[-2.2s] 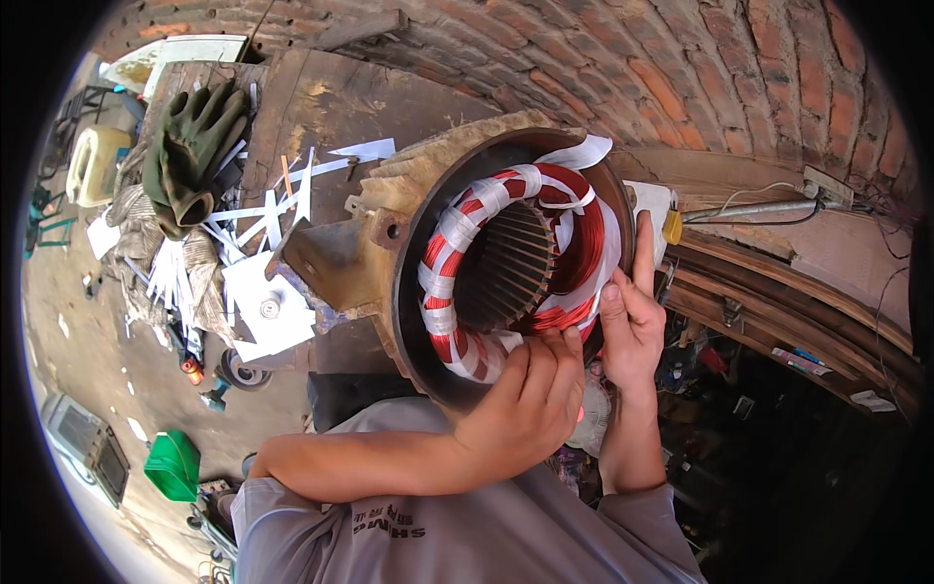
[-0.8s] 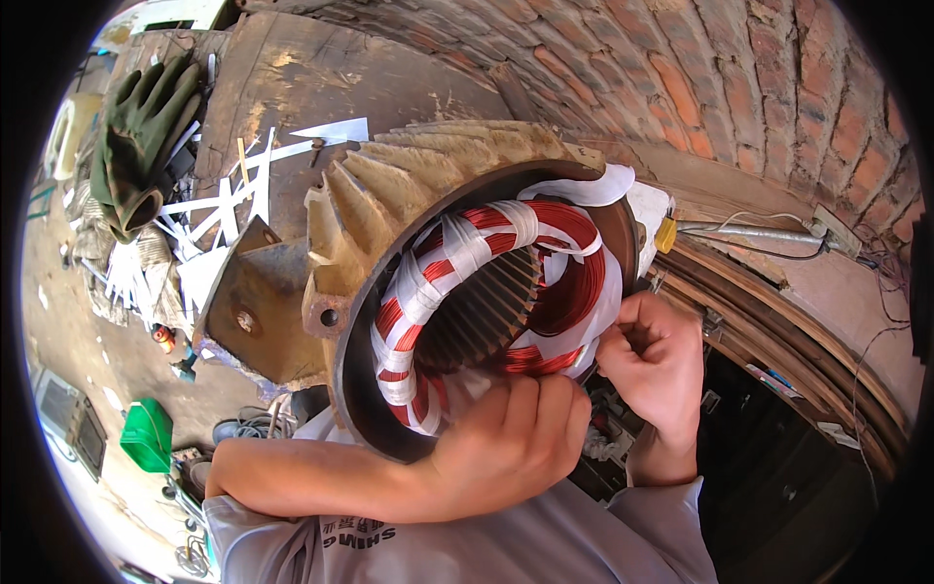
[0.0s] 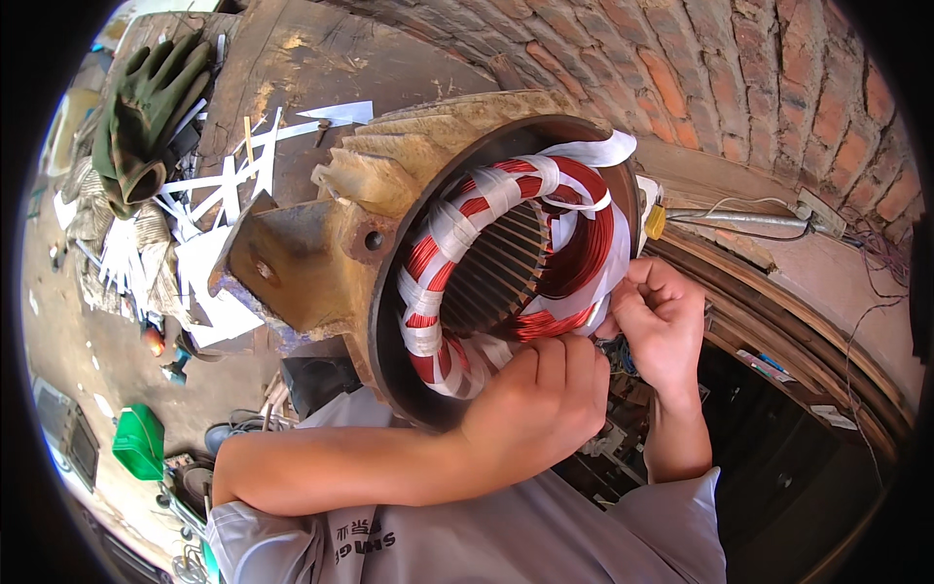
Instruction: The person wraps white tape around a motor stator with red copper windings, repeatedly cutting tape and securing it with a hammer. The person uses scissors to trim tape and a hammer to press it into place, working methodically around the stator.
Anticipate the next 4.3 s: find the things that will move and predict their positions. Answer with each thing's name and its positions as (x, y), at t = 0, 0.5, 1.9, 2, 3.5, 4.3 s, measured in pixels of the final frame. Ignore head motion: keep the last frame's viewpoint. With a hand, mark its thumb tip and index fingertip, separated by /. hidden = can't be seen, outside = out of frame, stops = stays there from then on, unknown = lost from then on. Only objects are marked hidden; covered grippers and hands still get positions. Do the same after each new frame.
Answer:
left hand: (566, 379)/(557, 376) (534, 394)/(529, 367) (570, 375)/(577, 311) (566, 375)/(576, 310) (601, 194)/(607, 195) (600, 219)/(601, 218)
right hand: (612, 288)/(600, 278) (590, 327)/(583, 312) (612, 236)/(617, 203) (607, 237)/(612, 204) (600, 232)/(606, 236) (602, 262)/(604, 263)

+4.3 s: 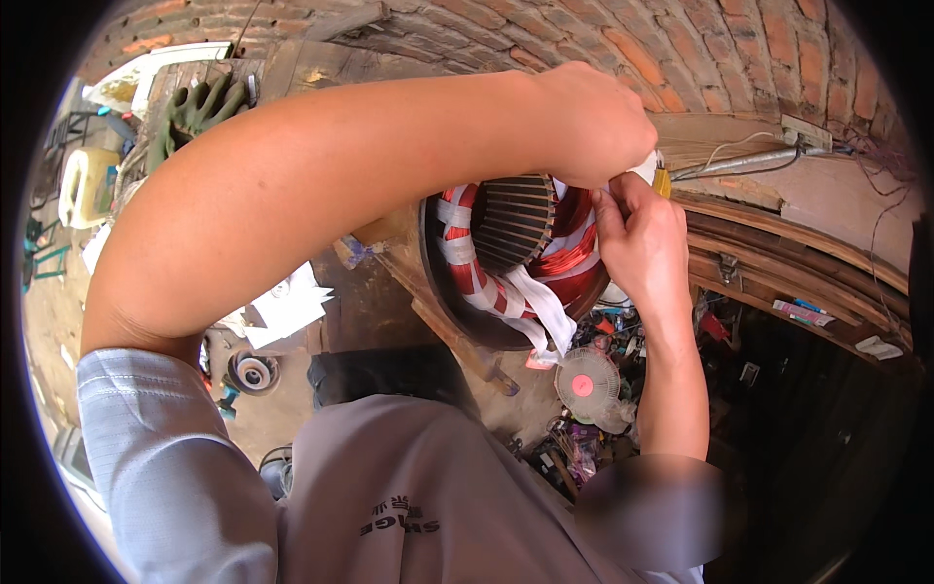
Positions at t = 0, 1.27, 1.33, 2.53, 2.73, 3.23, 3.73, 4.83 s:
long metal scissors: hidden (555, 171) (549, 165) (513, 415) (439, 397) (428, 357) (436, 359) (442, 355)
left hand: (589, 159)/(592, 160) (523, 261)/(509, 240) (517, 264)/(501, 241) (489, 309)/(509, 285) (497, 292)/(513, 271) (497, 291)/(515, 275) (495, 292)/(519, 281) (509, 297)/(528, 286)
right hand: (601, 194)/(605, 197) (534, 208)/(533, 203) (531, 204)/(530, 199) (476, 467)/(472, 463) (389, 478)/(391, 473) (358, 434)/(361, 444) (365, 435)/(361, 450) (372, 416)/(358, 435)

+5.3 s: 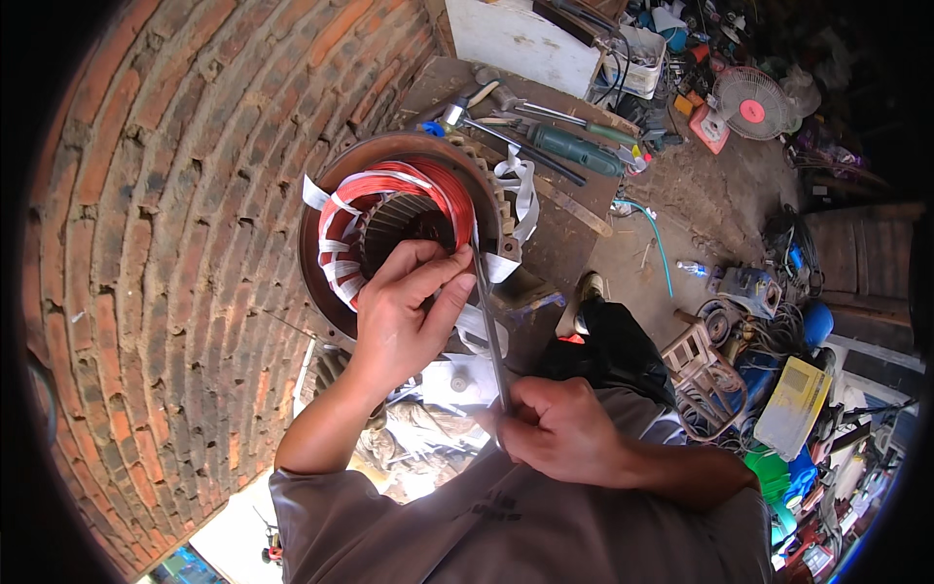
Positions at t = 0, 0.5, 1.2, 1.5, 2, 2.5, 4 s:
long metal scissors: (492, 336) (500, 312) (512, 284) (530, 266) (522, 249) (507, 299) (520, 272)
left hand: (466, 280)/(466, 252) (462, 282)/(463, 253) (456, 252)/(454, 202) (454, 253)/(453, 202) (449, 251)/(453, 201) (373, 206)/(373, 195) (513, 262)/(463, 218)
right hand: (481, 416)/(510, 425) (505, 386)/(536, 398) (518, 354)/(553, 374) (532, 321)/(592, 350) (544, 296)/(574, 323) (583, 382)/(607, 372) (545, 356)/(581, 351)

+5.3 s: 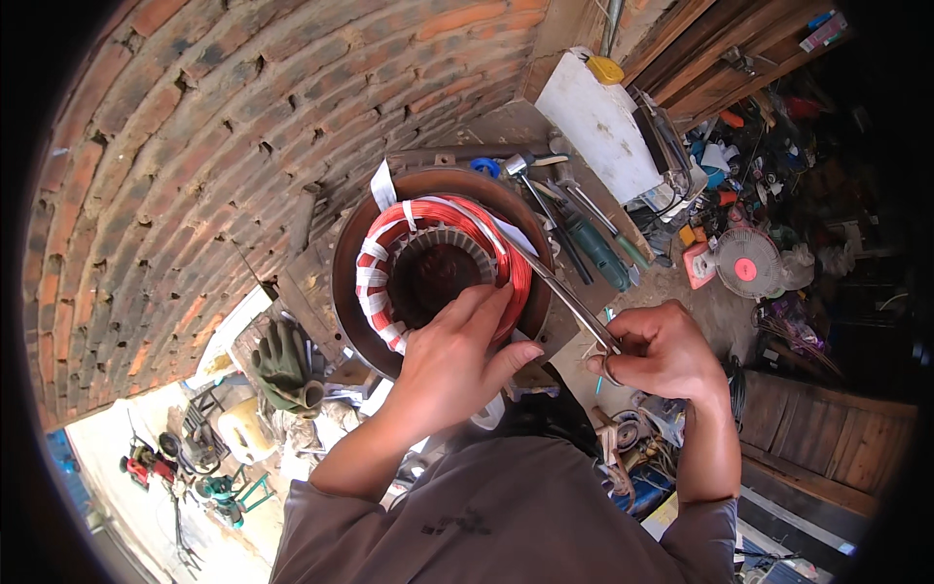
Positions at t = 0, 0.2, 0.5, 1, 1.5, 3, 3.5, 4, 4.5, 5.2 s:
long metal scissors: (569, 301) (565, 314) (554, 311) (559, 284) (562, 245) (589, 224) (583, 259) (607, 273) (663, 252) (632, 274)
small white insulation paper strip: (517, 239) (517, 239) (517, 239) (517, 239) (520, 236) (225, 319) hidden hidden hidden hidden
left hand: (535, 354)/(504, 291) (530, 357)/(500, 299) (523, 360)/(495, 300) (525, 362)/(495, 301) (489, 272)/(457, 236) (210, 368)/(210, 371) (450, 341)/(411, 317) (573, 293)/(505, 243) (574, 324)/(541, 272) (572, 311)/(519, 263)
right hand: (592, 368)/(612, 363) (591, 380)/(612, 376) (595, 376)/(605, 368) (600, 342)/(611, 340) (605, 286)/(619, 291) (658, 284)/(654, 279) (628, 319)/(637, 307) (638, 339)/(646, 325) (665, 337)/(668, 325) (653, 350)/(662, 323)

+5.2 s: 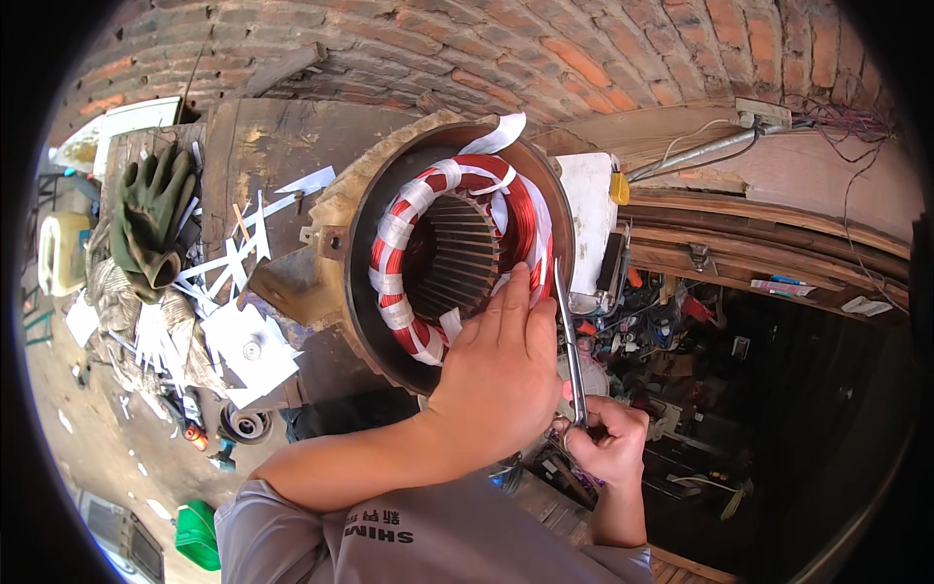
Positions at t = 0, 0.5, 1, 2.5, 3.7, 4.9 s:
long metal scissors: (572, 355) (562, 336) (565, 326) (572, 246) (502, 271) hidden
white cloth binding tape: (443, 392) (443, 392) (443, 392) (443, 392) (443, 392) (554, 365)
left hand: (542, 363)/(540, 298) (524, 352)/(531, 304) (521, 360)/(520, 276) (488, 353)/(500, 311) (388, 383)/(380, 358) (528, 421)/(522, 404)
right hand: (558, 423)/(578, 405) (553, 408)/(572, 397) (555, 398)/(568, 378) (578, 293)/(585, 273) (473, 306)/(479, 304) (537, 350)/(515, 371)

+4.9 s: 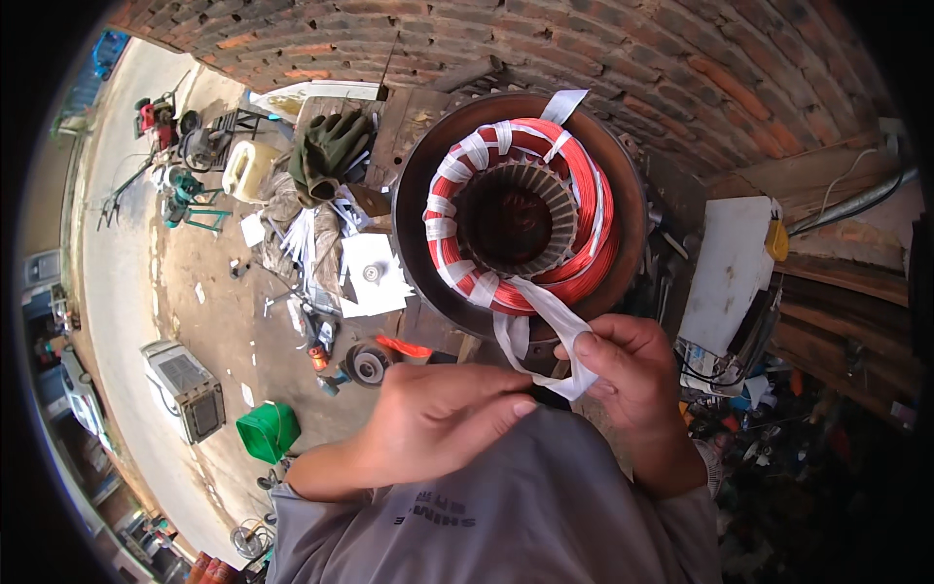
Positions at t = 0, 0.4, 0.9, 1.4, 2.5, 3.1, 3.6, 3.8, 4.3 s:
white cloth binding tape: (562, 333) (570, 265) (570, 272) (549, 306) (497, 337) (499, 346) (480, 352) stops
left hand: (517, 388)/(524, 370) (534, 279)/(551, 262) (518, 275)/(518, 273) (494, 302)/(508, 278) (459, 410)/(501, 399) (477, 309)/(506, 282) (505, 306)/(488, 293) (498, 308)/(480, 284) (497, 316)/(482, 291)
right hand: (575, 333)/(551, 350) (596, 233)/(580, 262) (617, 261)/(597, 291) (577, 326)/(537, 325) (505, 365)/(493, 390) (513, 370)/(514, 399) (509, 374)/(509, 373) (531, 356)/(539, 342) (513, 360)/(520, 359)

